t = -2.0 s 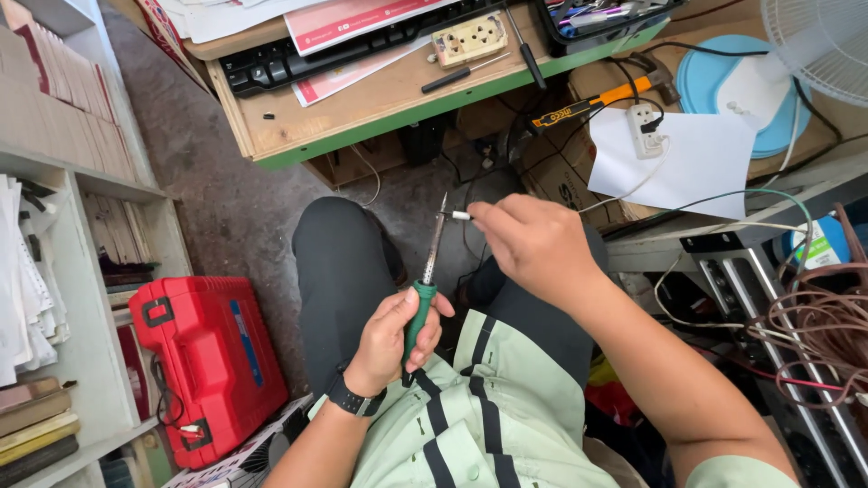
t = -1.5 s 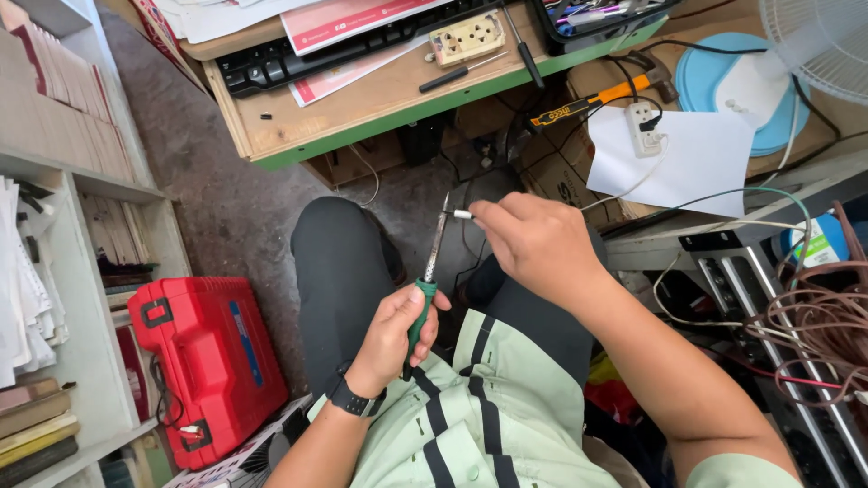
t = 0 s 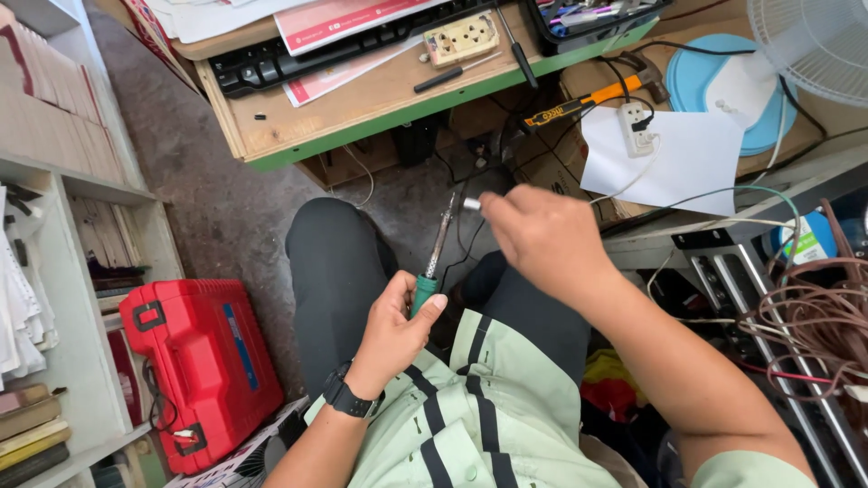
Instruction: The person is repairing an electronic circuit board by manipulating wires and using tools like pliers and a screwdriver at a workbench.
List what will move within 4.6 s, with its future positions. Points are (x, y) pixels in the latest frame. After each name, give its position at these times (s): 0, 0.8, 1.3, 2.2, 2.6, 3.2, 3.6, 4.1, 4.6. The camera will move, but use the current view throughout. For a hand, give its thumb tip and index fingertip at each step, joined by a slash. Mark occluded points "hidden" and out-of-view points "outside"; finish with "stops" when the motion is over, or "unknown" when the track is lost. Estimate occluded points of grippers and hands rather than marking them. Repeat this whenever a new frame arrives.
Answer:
small white tool with a thin tip: (472, 203) (494, 182) (478, 201) (473, 206) (470, 207) (465, 211) (468, 202) (466, 212) (468, 204)
left hand: (432, 295)/(424, 301) (436, 298)/(429, 307) (435, 295)/(438, 310) (434, 292)/(442, 309) (429, 290)/(447, 302) (425, 293)/(450, 313) (444, 295)/(432, 341) (440, 291)/(427, 341) (439, 291)/(436, 331)
right hand: (493, 211)/(488, 213) (508, 195)/(505, 191) (499, 205)/(490, 203) (494, 206)/(489, 206) (491, 207)/(486, 207) stops

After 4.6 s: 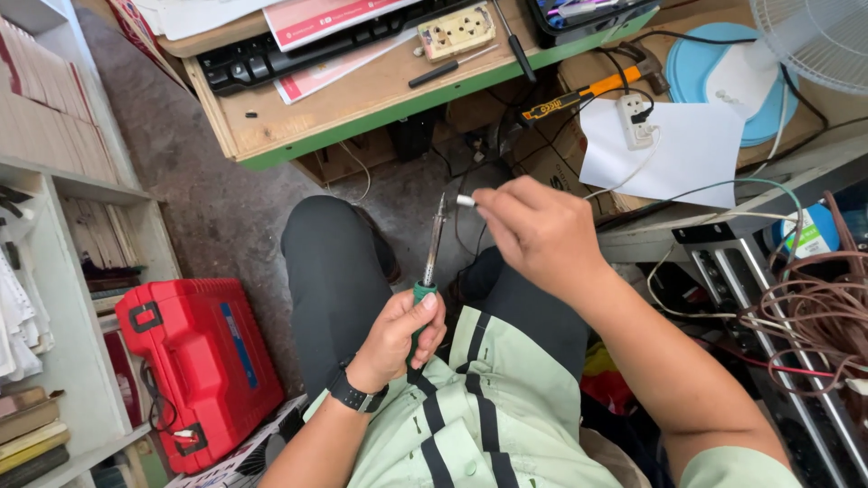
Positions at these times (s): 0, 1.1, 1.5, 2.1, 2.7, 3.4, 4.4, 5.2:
small white tool with a thin tip: (465, 201) (465, 199) (465, 205) (460, 213) (463, 203) (463, 201) (457, 218) (468, 201)
left hand: (437, 288)/(435, 329) (438, 287)/(432, 330) (441, 287)/(432, 333) (446, 294)/(449, 321) (448, 292)/(448, 323) (450, 292)/(450, 319) (455, 299)/(457, 318) (450, 316)/(466, 319)

